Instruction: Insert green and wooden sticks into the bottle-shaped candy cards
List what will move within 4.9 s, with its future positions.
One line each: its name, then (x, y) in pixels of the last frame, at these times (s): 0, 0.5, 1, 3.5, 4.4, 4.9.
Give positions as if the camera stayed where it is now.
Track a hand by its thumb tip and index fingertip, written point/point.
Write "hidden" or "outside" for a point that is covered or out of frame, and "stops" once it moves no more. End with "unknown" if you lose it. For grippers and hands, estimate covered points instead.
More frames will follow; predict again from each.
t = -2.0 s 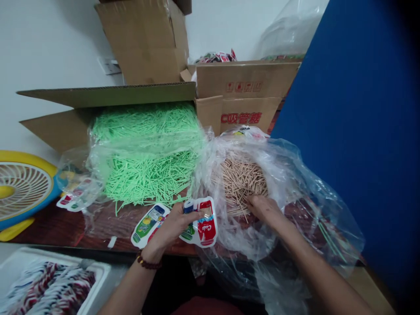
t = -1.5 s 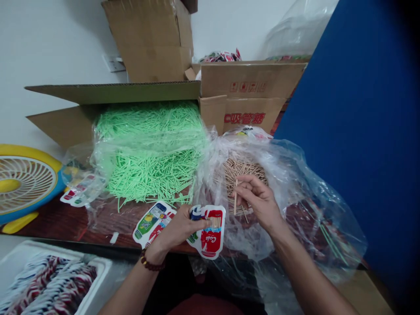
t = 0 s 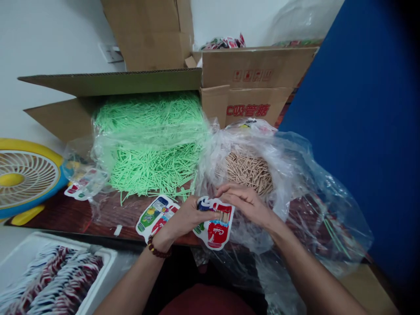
bottle-shaped candy card: (214, 221) (215, 220) (220, 212) (300, 200) stops
left hand: (222, 215)/(217, 217) (223, 213)/(221, 214) (227, 209)/(223, 207) (156, 209)/(154, 202) stops
right hand: (226, 196)/(220, 205) (227, 198)/(219, 207) (230, 210)/(228, 200) (191, 185)/(188, 186) (190, 195)/(177, 190) (185, 196)/(181, 195)

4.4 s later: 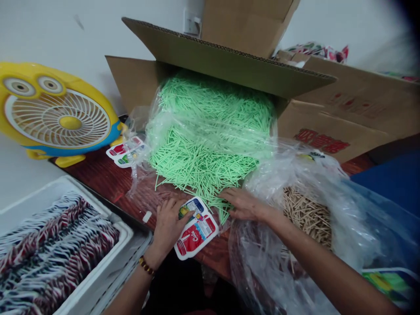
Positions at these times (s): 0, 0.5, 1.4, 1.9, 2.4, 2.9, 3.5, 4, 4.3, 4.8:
bottle-shaped candy card: (196, 228) (196, 228) (196, 228) (189, 223) (169, 212) (208, 257) (215, 268) (235, 276) (235, 271) (233, 248)
bunch of green sticks: hidden hidden hidden hidden (225, 192) (239, 193) (244, 204) (250, 216) (244, 220) (224, 223)
left hand: (192, 211)/(189, 203) (192, 212)/(190, 203) (188, 208)/(187, 205) (180, 203)/(181, 204) (162, 198)/(159, 197) (204, 224)/(200, 225) (212, 227)/(204, 237) (217, 234)/(209, 249) (218, 232)/(213, 241) (218, 221)/(219, 221)
right hand: (230, 211)/(217, 198) (224, 208)/(219, 205) (219, 189)/(218, 189) (223, 187)/(220, 190) (224, 193)/(221, 192) (240, 187)/(238, 187) (220, 219)/(220, 221) (254, 210)/(246, 205) (239, 221)/(233, 214) (236, 240)/(229, 203)

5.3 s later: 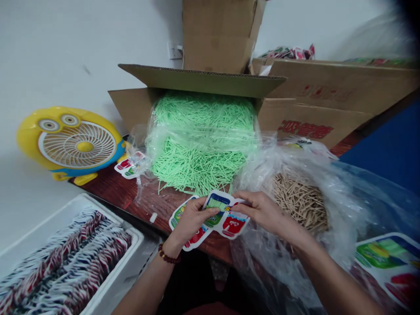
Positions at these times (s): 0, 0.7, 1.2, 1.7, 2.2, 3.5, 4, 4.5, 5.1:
bottle-shaped candy card: (225, 215) (240, 235) (259, 259) (255, 256) (252, 257) (253, 259) (251, 258) (259, 263) (280, 274)
bunch of wooden sticks: hidden hidden hidden hidden hidden hidden (306, 238) (339, 245) (327, 234)
left hand: (220, 210)/(221, 206) (251, 223)/(245, 215) (269, 245)/(265, 248) (263, 243)/(259, 247) (262, 243)/(255, 246) (262, 243)/(257, 246) (260, 242)/(255, 245) (267, 249)/(263, 250) (293, 259)/(285, 259)
right hand: (233, 207)/(229, 206) (251, 218)/(253, 223) (270, 241)/(277, 253) (319, 214)/(315, 217) (318, 214)/(308, 212) (298, 221)/(291, 221) (304, 236)/(299, 234) (340, 239)/(333, 235) (333, 230)/(320, 228)

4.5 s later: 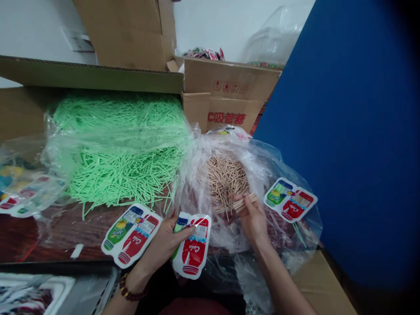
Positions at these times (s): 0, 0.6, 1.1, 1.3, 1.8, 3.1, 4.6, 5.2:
bottle-shaped candy card: (192, 245) (205, 246) (206, 245) (207, 245) (203, 232) (212, 209) (290, 202) (252, 201)
bunch of wooden sticks: (245, 202) (227, 198) (230, 199) (227, 200) (222, 200) (223, 202) hidden hidden
left hand: (195, 229)/(194, 232) (210, 229)/(208, 231) (210, 228)/(208, 229) (211, 227)/(209, 228) (209, 219)/(209, 218) (213, 203)/(207, 200) (127, 218)/(125, 215) (125, 221)/(125, 214)
right hand: (244, 197)/(242, 196) (229, 194)/(223, 195) (232, 192)/(229, 193) (229, 194)/(224, 196) (217, 202)/(215, 197) (222, 209)/(221, 202) (258, 200)/(256, 193) (146, 198)/(150, 189)

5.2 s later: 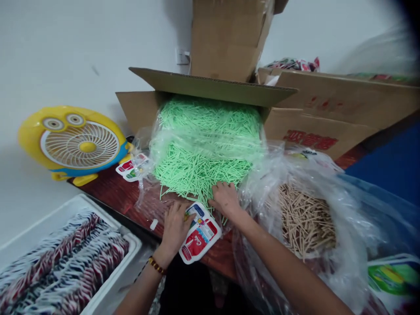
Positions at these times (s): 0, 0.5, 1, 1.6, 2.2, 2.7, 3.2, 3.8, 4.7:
bottle-shaped candy card: (199, 233) (199, 233) (199, 233) (193, 225) (196, 233) (196, 233) (194, 235) (204, 242) (211, 242)
bunch of green sticks: hidden hidden hidden hidden (224, 190) (221, 197) (222, 194) (224, 197) (233, 197)
left hand: (192, 214)/(192, 207) (191, 211)/(191, 210) (187, 209)/(188, 209) (191, 206)/(190, 207) (192, 210)/(191, 211) (192, 213)/(191, 214) (190, 215)/(187, 217) (203, 215)/(200, 219) (206, 216)/(200, 229)
right hand: (211, 199)/(214, 192) (210, 193)/(214, 190) (218, 194)/(216, 195) (221, 191)/(219, 192) (220, 187)/(218, 192) (217, 198)/(215, 197) (215, 197)/(211, 197) (223, 190)/(220, 192) (233, 188)/(227, 186)

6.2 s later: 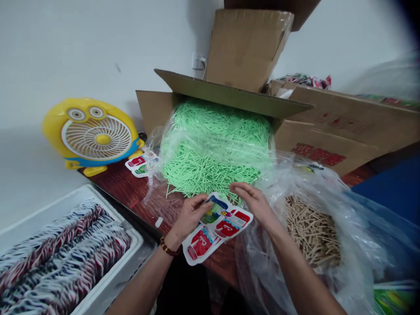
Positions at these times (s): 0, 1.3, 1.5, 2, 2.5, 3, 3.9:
bottle-shaped candy card: (225, 216) (266, 240) (271, 243) (272, 250) (270, 262) (275, 277) (267, 272)
bunch of green sticks: (218, 206) (255, 223) (261, 226) (262, 234) hidden hidden hidden
left hand: (214, 204)/(216, 205) (262, 234)/(259, 231) (268, 238)/(266, 233) (271, 244)/(267, 239) (284, 257)/(273, 243) (284, 266)/(277, 266) (277, 262)/(268, 265)
right hand: (235, 189)/(230, 187) (276, 229)/(274, 235) (282, 232)/(278, 238) (286, 239)/(283, 245) (280, 246)/(279, 250) (295, 255)/(290, 262) (325, 244)/(316, 240)

